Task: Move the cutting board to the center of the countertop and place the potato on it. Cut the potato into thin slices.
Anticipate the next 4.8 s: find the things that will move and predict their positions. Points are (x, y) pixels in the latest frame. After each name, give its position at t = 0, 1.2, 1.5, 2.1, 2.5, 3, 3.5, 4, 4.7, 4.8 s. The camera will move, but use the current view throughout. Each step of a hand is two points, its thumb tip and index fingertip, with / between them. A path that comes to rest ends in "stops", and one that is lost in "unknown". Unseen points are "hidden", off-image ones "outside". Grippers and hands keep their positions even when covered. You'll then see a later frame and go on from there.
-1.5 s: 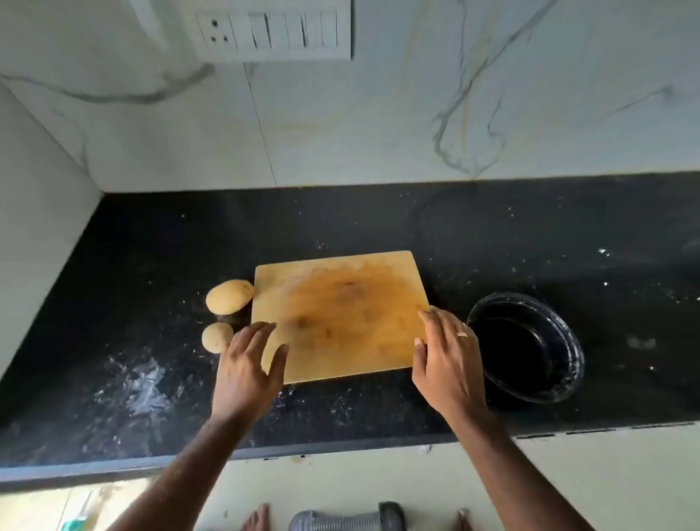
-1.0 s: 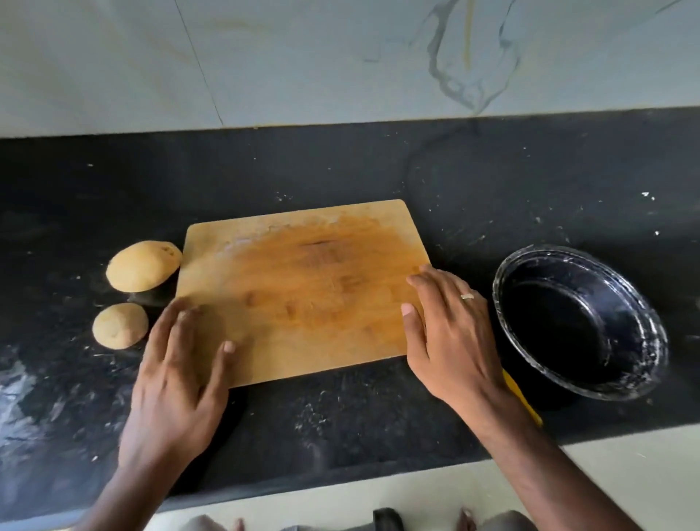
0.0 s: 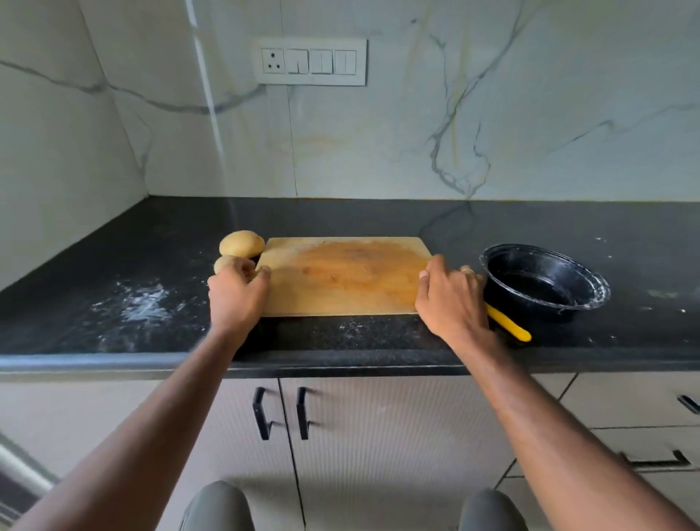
wooden cutting board: (346, 275) (344, 297) stops
large oval potato: (242, 244) (242, 244) (242, 244) (239, 246) (246, 245) (292, 241) (329, 268) (381, 290) stops
small round potato: (226, 264) (226, 264) (230, 266) (231, 267) (237, 266) (264, 254) (270, 257) stops
yellow-handled knife: (492, 313) (492, 313) (492, 313) (492, 313) (492, 313) (492, 313) (492, 313) (466, 295) (476, 307) (471, 304)
left hand: (263, 267)/(258, 267) (248, 299)/(244, 302) (233, 270)/(227, 271) (245, 266)/(226, 261) (252, 268)/(236, 257) (280, 266)/(264, 243) (313, 273)/(299, 231) (396, 303)/(390, 266) (398, 320)/(387, 275) (394, 318)/(385, 274)
right hand: (426, 273)/(433, 278) (448, 290)/(450, 303) (394, 279)/(398, 284) (244, 263)/(229, 231) (250, 254)/(242, 226) (294, 254)/(290, 220) (337, 285)/(323, 244) (467, 298)/(458, 293) (478, 314)/(483, 302) (485, 314)/(484, 305)

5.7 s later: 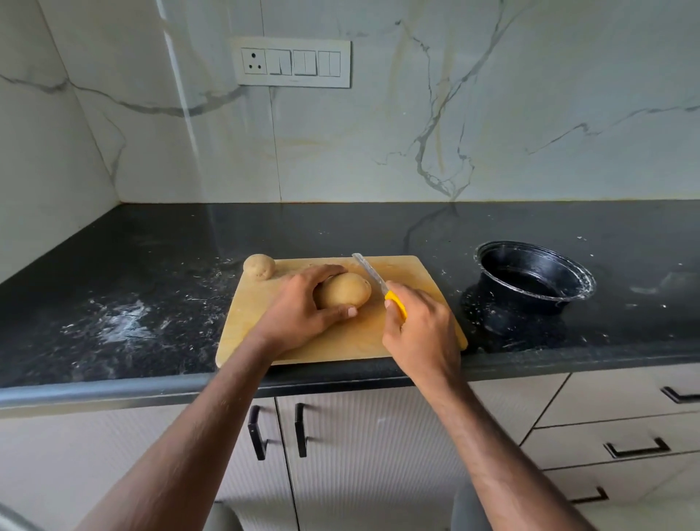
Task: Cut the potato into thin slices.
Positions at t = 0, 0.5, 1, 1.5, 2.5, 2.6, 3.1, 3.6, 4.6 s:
large oval potato: (343, 291) (340, 290) (341, 288) (341, 289) (329, 282) stops
yellow-handled knife: (390, 296) (382, 298) (375, 297) (371, 301) (384, 300) (384, 296) (379, 297) (376, 288) (371, 290)
left hand: (355, 308)/(346, 267) (354, 301)/(342, 263) (356, 301)/(348, 265) (357, 300)/(348, 264) (338, 296)/(333, 256) (337, 298)/(334, 258) (343, 299)/(337, 265) (344, 300)/(339, 264) (346, 295)/(333, 257)
right hand: (392, 304)/(391, 283) (384, 305)/(383, 284) (380, 298)/(374, 284) (376, 301)/(370, 290) (379, 301)/(375, 288) (380, 299)/(377, 284) (378, 298)/(371, 282) (379, 289)/(372, 275) (372, 293)/(368, 272)

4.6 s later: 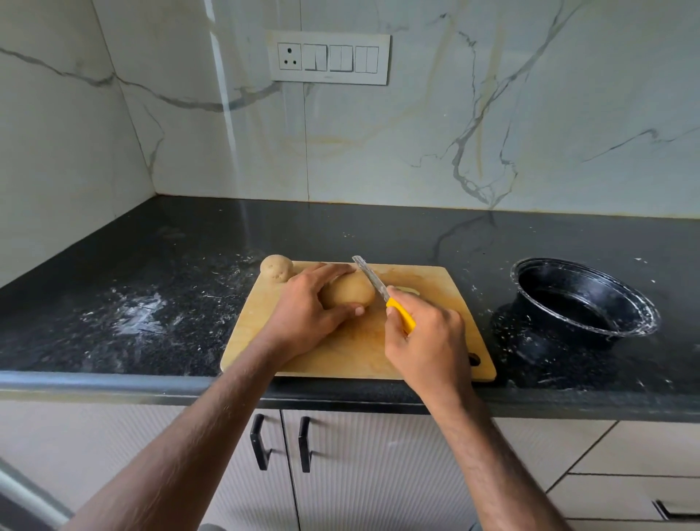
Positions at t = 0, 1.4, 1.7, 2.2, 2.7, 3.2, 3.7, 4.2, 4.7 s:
yellow-handled knife: (392, 302) (382, 306) (375, 296) (376, 323) (403, 313) (387, 299) (378, 298) (367, 286) (369, 322)
right hand: (392, 308)/(388, 284) (383, 304)/(377, 293) (367, 295)/(372, 284) (376, 326)/(373, 304) (401, 313)/(398, 293) (385, 300)/(383, 279) (378, 297)/(374, 276) (358, 288)/(367, 276) (368, 326)/(367, 302)

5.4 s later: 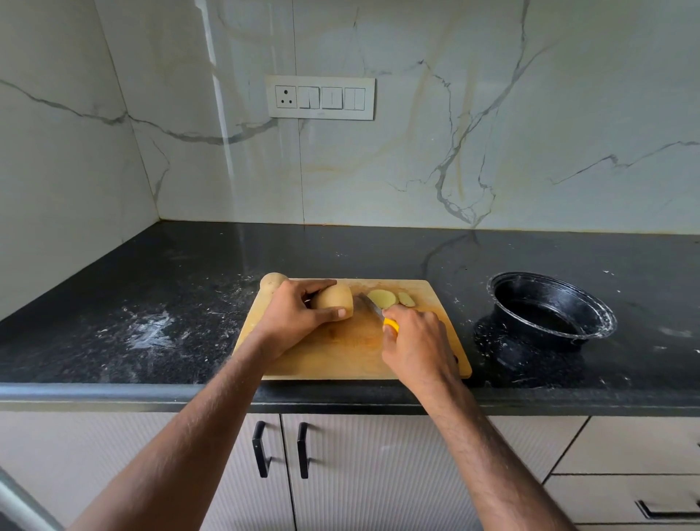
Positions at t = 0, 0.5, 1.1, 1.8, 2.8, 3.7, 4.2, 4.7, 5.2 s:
yellow-handled knife: (387, 321) (375, 309) (363, 311) (353, 306) (373, 332) (367, 314) (361, 315) (360, 314) (353, 303)
left hand: (348, 313)/(337, 280) (346, 320)/(334, 282) (350, 310)/(335, 282) (347, 314)/(337, 283) (339, 297)/(323, 274) (346, 318)/(333, 282) (348, 312)/(336, 283) (346, 308)/(337, 282) (343, 313)/(334, 282)
right hand: (385, 321)/(383, 305) (374, 311)/(370, 296) (361, 310)/(360, 291) (350, 305)/(353, 292) (375, 331)/(369, 312) (365, 313)/(364, 293) (358, 316)/(357, 296) (359, 311)/(358, 291) (355, 311)/(353, 295)

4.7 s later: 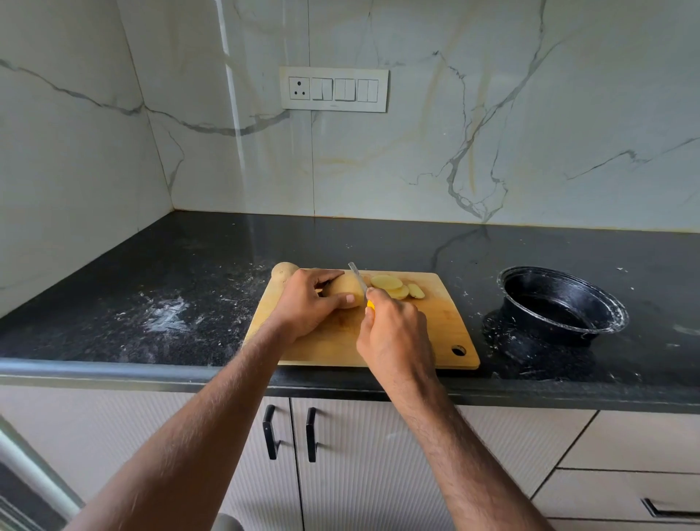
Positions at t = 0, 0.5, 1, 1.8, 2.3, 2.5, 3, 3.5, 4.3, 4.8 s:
yellow-handled knife: (370, 303) (363, 292) (363, 305) (378, 320) (388, 310) (392, 306) (375, 300) (369, 302) (351, 283) (357, 300)
left hand: (356, 297)/(347, 272) (353, 302)/(344, 272) (355, 302)/(343, 271) (349, 287)/(335, 264) (348, 295)/(337, 268) stops
right hand: (369, 300)/(369, 280) (365, 300)/(363, 285) (361, 307)/(361, 296) (374, 322)/(372, 302) (385, 311)/(383, 293) (390, 304)/(389, 287) (374, 301)/(371, 284) (365, 301)/(366, 280) (350, 292)/(355, 281) (356, 299)/(357, 289)

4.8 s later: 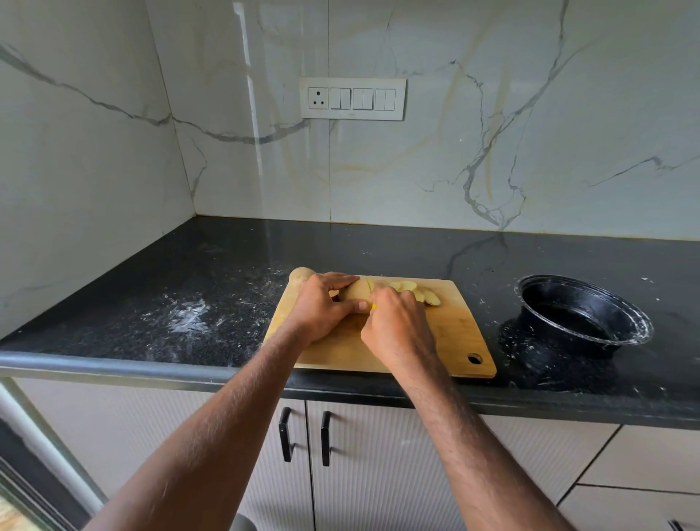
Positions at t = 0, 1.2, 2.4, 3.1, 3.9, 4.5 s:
yellow-handled knife: (373, 305) (389, 322) (392, 323) (403, 310) (397, 313) (393, 315)
left hand: (370, 306)/(356, 276) (369, 298)/(361, 278) (360, 295)/(348, 269) (368, 312)/(356, 277) stops
right hand: (373, 304)/(373, 295) (389, 321)/(384, 305) (390, 323)/(386, 307) (401, 314)/(401, 299) (396, 319)/(397, 297) (392, 320)/(393, 298)

